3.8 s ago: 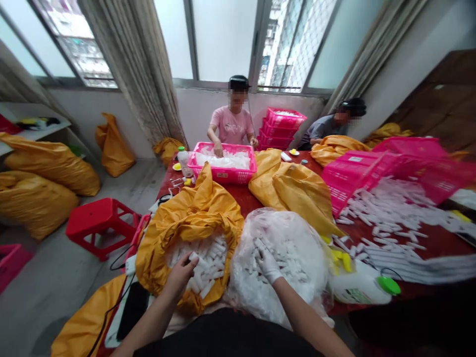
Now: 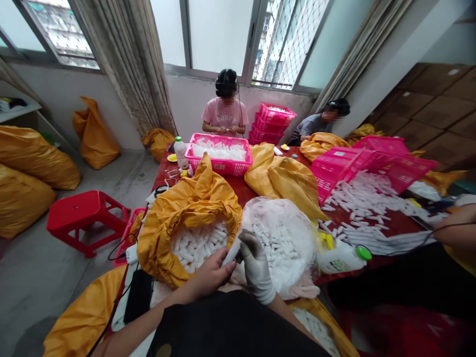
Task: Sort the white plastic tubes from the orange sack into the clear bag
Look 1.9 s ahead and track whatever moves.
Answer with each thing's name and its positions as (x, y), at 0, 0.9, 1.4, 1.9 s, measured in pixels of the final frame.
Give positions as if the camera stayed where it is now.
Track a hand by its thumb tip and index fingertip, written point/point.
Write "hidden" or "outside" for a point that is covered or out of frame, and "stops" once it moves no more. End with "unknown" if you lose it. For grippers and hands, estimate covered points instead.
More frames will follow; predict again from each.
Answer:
white plastic tube: (232, 252) (249, 257) hidden hidden
left hand: (236, 261)/(238, 259) (249, 284)/(244, 251) (212, 264)/(210, 260) (222, 259)/(222, 249)
right hand: (241, 245)/(240, 240) (252, 259)/(254, 251) unknown

